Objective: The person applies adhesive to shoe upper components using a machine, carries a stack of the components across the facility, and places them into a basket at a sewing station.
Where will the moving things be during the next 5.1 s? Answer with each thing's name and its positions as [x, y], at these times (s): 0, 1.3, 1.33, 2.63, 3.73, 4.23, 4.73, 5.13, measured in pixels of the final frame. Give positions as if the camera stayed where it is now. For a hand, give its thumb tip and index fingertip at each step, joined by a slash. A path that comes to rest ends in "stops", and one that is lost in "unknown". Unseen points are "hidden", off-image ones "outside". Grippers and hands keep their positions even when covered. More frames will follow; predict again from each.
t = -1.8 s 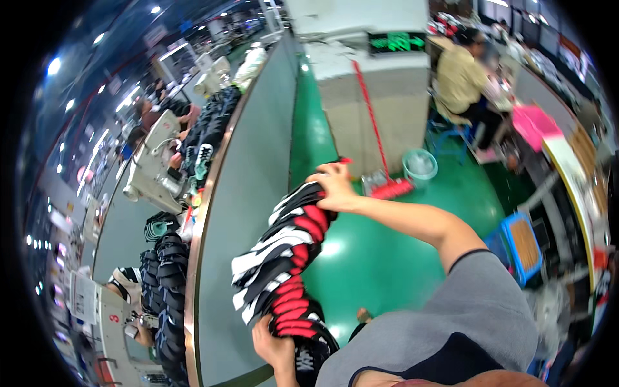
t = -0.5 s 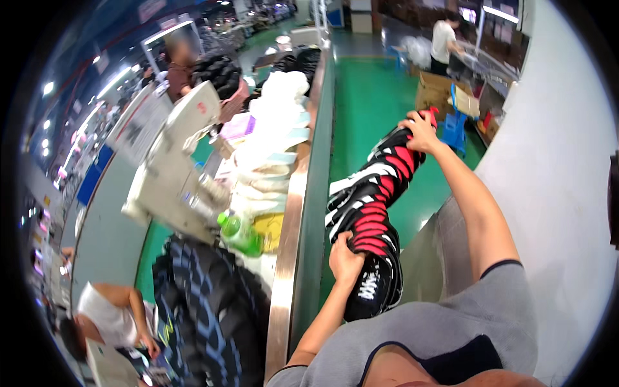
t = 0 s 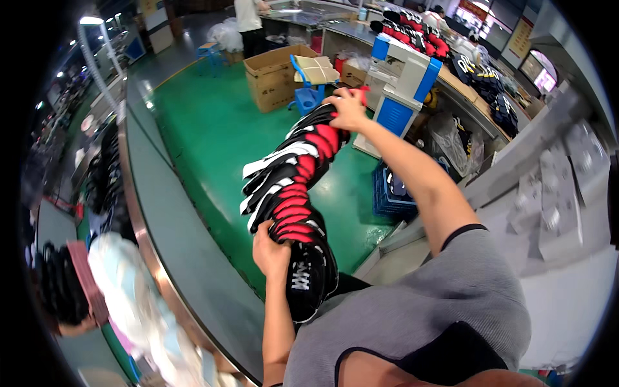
stack of black, red and white shoe uppers: [293, 193] [341, 58] [342, 58] [329, 98] [329, 108] [333, 115] stops
left hand: [290, 241]/[273, 225] [317, 73]/[317, 62] [318, 72]/[318, 62] [332, 71]/[333, 75] [326, 102]/[329, 100] [324, 108]/[336, 105] [372, 111]/[381, 112] [380, 126]/[387, 127]
right hand: [336, 122]/[325, 103] [391, 53]/[396, 42] [389, 53]/[395, 43] [355, 116]/[355, 114] [339, 109]/[342, 117] [328, 108]/[337, 108] stops

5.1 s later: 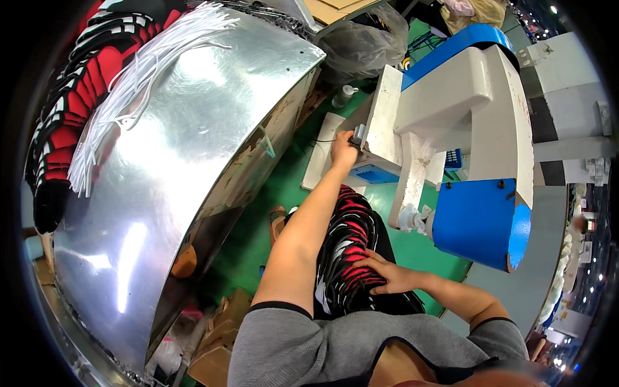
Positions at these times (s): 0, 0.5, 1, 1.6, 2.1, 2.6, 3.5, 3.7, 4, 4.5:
stack of black, red and white shoe uppers: [353, 253] [358, 276] [385, 332] [368, 300] stops
black shoe upper with red heel: hidden hidden hidden outside [319, 278] [374, 209] [404, 227] [402, 207] [310, 337] [367, 253]
black shoe upper with red heel: hidden hidden hidden hidden [347, 214] [362, 233] [396, 248] [397, 278] [359, 252] [356, 226]
left hand: [349, 148]/[348, 133] [364, 205]/[365, 189] [410, 353]/[416, 334] outside/[394, 310] [309, 231]/[315, 223] [363, 196]/[361, 191] [399, 183]/[392, 181] [365, 156]/[356, 156] [284, 283]/[250, 253] [359, 230]/[346, 220]
right hand: [372, 295]/[355, 265] [377, 296]/[377, 274] [403, 317]/[398, 289] [382, 296]/[440, 265] [366, 201]/[365, 185] [359, 211]/[374, 187] [420, 217]/[411, 220] [402, 265]/[402, 259] [389, 219]/[382, 212] [381, 210]/[368, 209]

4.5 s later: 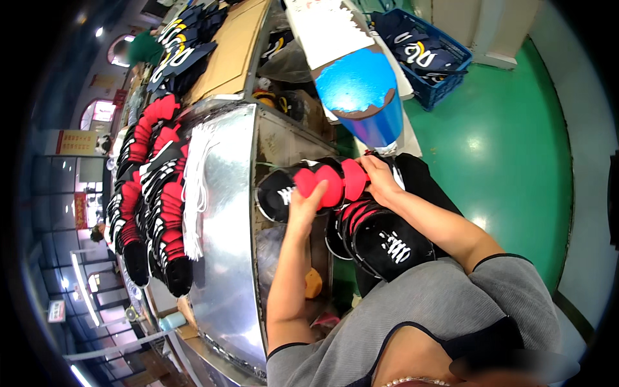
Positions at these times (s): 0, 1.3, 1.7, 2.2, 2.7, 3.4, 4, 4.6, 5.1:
black shoe upper with red heel: [295, 191] [350, 157] [349, 155] [251, 155] [210, 164] [212, 153] stops
black shoe upper with red heel: [353, 179] [387, 177] [387, 178] [389, 168] [342, 181] [363, 155] [299, 150] [197, 189] [205, 197]
left hand: [325, 181]/[322, 180] [362, 145]/[359, 139] [357, 134]/[358, 132] [268, 139]/[259, 136] [233, 162]/[222, 169] [369, 143]/[375, 138] [300, 142]/[301, 142] [205, 167]/[214, 177] [344, 199]/[361, 205]
right hand: [362, 157]/[354, 162] [384, 145]/[387, 149] [389, 134]/[388, 142] [418, 143]/[419, 143] [377, 182]/[368, 169] [393, 147]/[392, 148] [370, 225]/[354, 186] [364, 166]/[385, 147] [386, 188]/[401, 173]

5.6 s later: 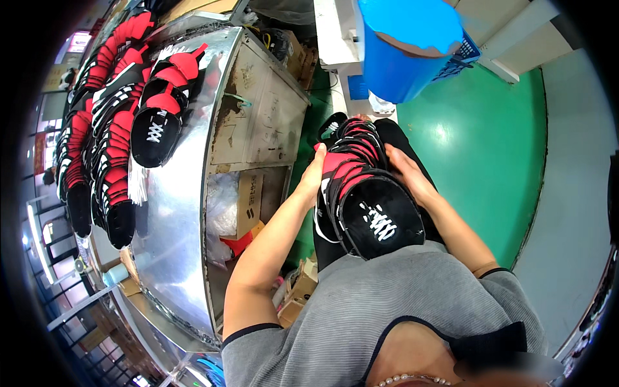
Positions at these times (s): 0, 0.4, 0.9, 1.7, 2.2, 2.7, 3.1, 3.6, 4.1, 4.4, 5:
stack of black, red and white shoe uppers: [363, 184] [376, 185] [378, 203] stops
black shoe upper with red heel: hidden [431, 211] [378, 196] [261, 177] [329, 115] [350, 110] [281, 158] [280, 144] [323, 107] [321, 105] [142, 199]
black shoe upper with red heel: hidden hidden [311, 101] [334, 149] [366, 160] [381, 126] [417, 131] [356, 158] [353, 163] [359, 153] [348, 168]
left hand: [321, 145]/[342, 157] [327, 167]/[348, 170] [279, 347]/[309, 302] [303, 163]/[292, 148] [349, 106]/[350, 116] [361, 83]/[363, 87] [298, 141]/[302, 148] [313, 140]/[306, 128] [363, 110]/[359, 100] [345, 98]/[345, 93] [143, 169]/[141, 168]
right hand: [399, 155]/[385, 146] [404, 186]/[388, 160] [386, 140]/[369, 98] [354, 131]/[345, 120] [356, 129]/[364, 121] [384, 96]/[377, 103] [437, 105]/[424, 109] [399, 123]/[394, 120] [380, 109]/[376, 112] [383, 98]/[383, 106] [398, 142]/[388, 132]

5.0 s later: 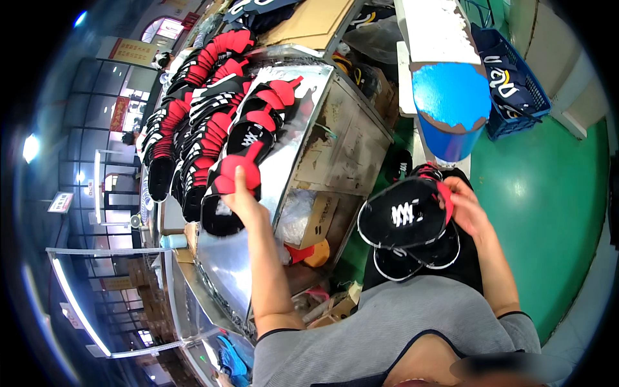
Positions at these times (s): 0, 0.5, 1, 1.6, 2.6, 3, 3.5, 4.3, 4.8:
stack of black, red and white shoe uppers: [421, 250] [421, 250] [421, 250] [421, 250] [421, 250] [421, 250] [421, 250] [408, 222] [409, 243]
black shoe upper with red heel: [230, 192] [248, 161] [252, 130] stops
black shoe upper with red heel: [406, 211] [397, 219] [398, 167] [413, 150] [246, 144] stops
black shoe upper with red heel: hidden hidden [432, 227] [432, 227] [416, 216] [396, 178] [421, 165] [238, 181] [239, 177]
left hand: [238, 169]/[235, 167] [265, 143]/[264, 143] [422, 161]/[425, 165] [404, 123]/[415, 128] [311, 201]/[342, 202] [429, 187]/[429, 175] [422, 136]/[426, 136] [234, 154]/[243, 159] [392, 230]/[406, 219]
right hand: [452, 196]/[446, 185] [445, 208]/[440, 195] [442, 168]/[439, 169] [449, 169]/[450, 169] [423, 208]/[450, 166] [449, 180]/[445, 174] [452, 153]/[451, 157] [414, 220]/[417, 197] [409, 213]/[442, 172]

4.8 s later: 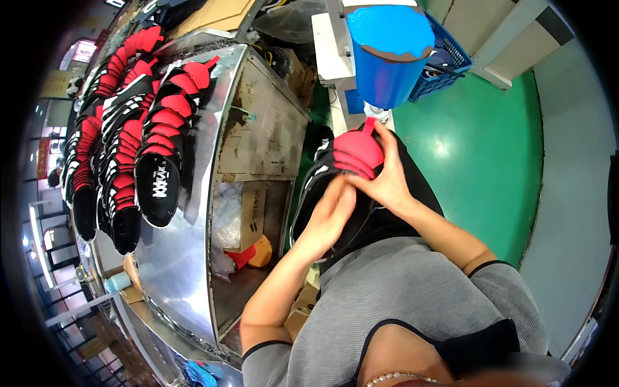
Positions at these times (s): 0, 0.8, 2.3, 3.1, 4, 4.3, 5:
stack of black, red and white shoe uppers: [353, 218] [353, 218] [353, 218] [353, 218] [353, 218] [353, 218] [354, 175]
black shoe upper with red heel: [329, 189] [335, 127] [326, 143] [308, 119] [160, 195] stops
black shoe upper with red heel: [360, 147] [382, 162] [379, 183] [370, 165] [350, 159] [345, 134] [293, 133]
left hand: [345, 191]/[353, 180] [358, 116]/[363, 124] [348, 137]/[343, 132] [313, 103]/[312, 104] [257, 186]/[249, 174] [355, 128]/[357, 129] [291, 125]/[293, 122]
right hand: [354, 174]/[380, 125] [372, 130]/[378, 126] [367, 143]/[375, 131] [398, 121]/[393, 122] [374, 143]/[374, 142] [381, 130]/[378, 131] [363, 161]/[364, 137]

